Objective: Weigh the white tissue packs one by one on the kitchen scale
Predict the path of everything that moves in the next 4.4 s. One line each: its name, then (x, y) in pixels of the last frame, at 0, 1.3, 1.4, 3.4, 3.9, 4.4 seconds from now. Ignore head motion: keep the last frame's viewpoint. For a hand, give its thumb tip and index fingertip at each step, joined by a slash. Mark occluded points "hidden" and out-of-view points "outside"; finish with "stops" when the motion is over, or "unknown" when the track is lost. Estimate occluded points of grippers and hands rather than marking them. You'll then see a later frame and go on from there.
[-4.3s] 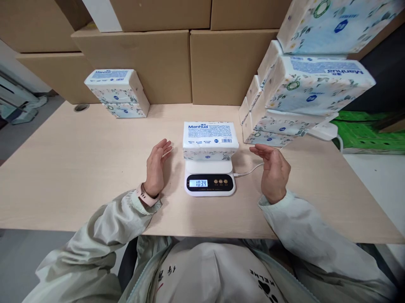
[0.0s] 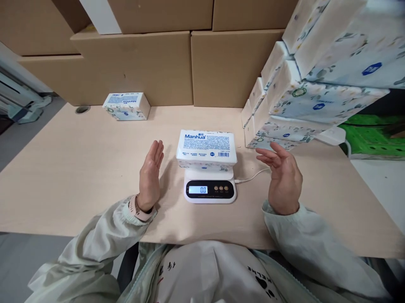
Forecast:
white Manhua tissue pack: (127, 106) (127, 106) (127, 106) (127, 106) (140, 110) (156, 114)
left hand: (149, 158)/(158, 141) (150, 155)/(163, 144) (151, 155)/(163, 145) (245, 125)/(252, 125) unknown
right hand: (287, 156)/(270, 145) (290, 157)/(263, 156) (288, 157)/(262, 156) unknown

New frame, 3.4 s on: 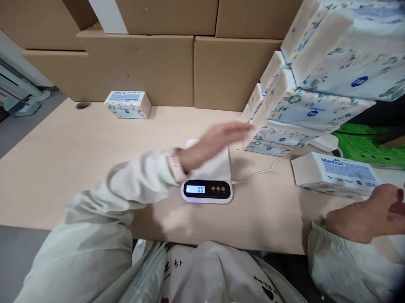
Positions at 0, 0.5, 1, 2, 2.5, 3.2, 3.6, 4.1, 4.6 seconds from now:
white Manhua tissue pack: (128, 104) (142, 109) (155, 113) (211, 147) (211, 147) (211, 147) (211, 147) (211, 147) (270, 166)

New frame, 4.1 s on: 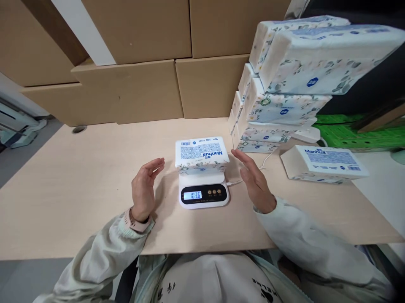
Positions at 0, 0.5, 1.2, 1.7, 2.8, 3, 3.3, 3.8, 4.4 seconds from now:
white Manhua tissue pack: (326, 61) (326, 61) (318, 58) (226, 132) (205, 156) stops
white Manhua tissue pack: (201, 155) (256, 164) (295, 184) stops
left hand: (145, 165)/(159, 161) (239, 200)/(241, 167) (265, 51)/(281, 50) unknown
right hand: (240, 168)/(234, 150) (279, 174)/(279, 151) unknown

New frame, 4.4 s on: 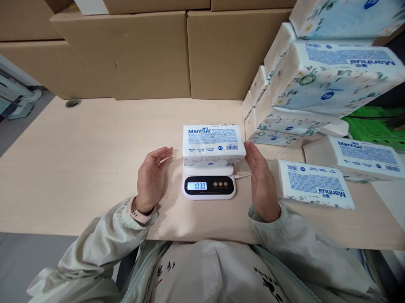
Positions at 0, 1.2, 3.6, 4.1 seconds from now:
white Manhua tissue pack: (213, 145) (213, 145) (130, 99) (130, 99)
white Manhua tissue pack: (337, 77) (337, 77) (209, 144) (210, 143)
left hand: (150, 154)/(166, 150) (170, 152)/(182, 140) (179, 165)/(181, 138) (156, 161)/(160, 138)

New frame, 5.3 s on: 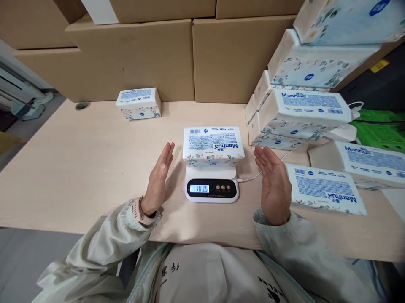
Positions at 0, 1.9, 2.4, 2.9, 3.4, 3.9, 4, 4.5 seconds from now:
white Manhua tissue pack: (324, 189) hidden (322, 194) (264, 151) (214, 149) stops
white Manhua tissue pack: (213, 146) (160, 103) stops
left hand: (164, 163)/(170, 142) (157, 109)/(148, 102) (329, 209)/(289, 172) (226, 160)/(249, 136) (161, 143)/(179, 136) (155, 148)/(175, 143) stops

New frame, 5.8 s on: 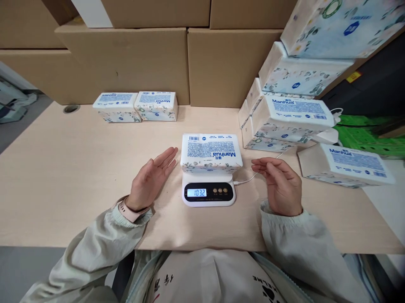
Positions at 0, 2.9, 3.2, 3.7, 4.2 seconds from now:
white Manhua tissue pack: (347, 165) (296, 156) (215, 156) (214, 153) (214, 153)
left hand: (153, 155)/(174, 150) (265, 197)/(268, 154) (191, 175)/(199, 149) (159, 158)/(175, 149) (159, 162)/(176, 150)
right hand: (266, 161)/(261, 162) (326, 194)/(340, 150) (240, 172)/(240, 140) (271, 163)/(254, 151) (269, 163)/(250, 164)

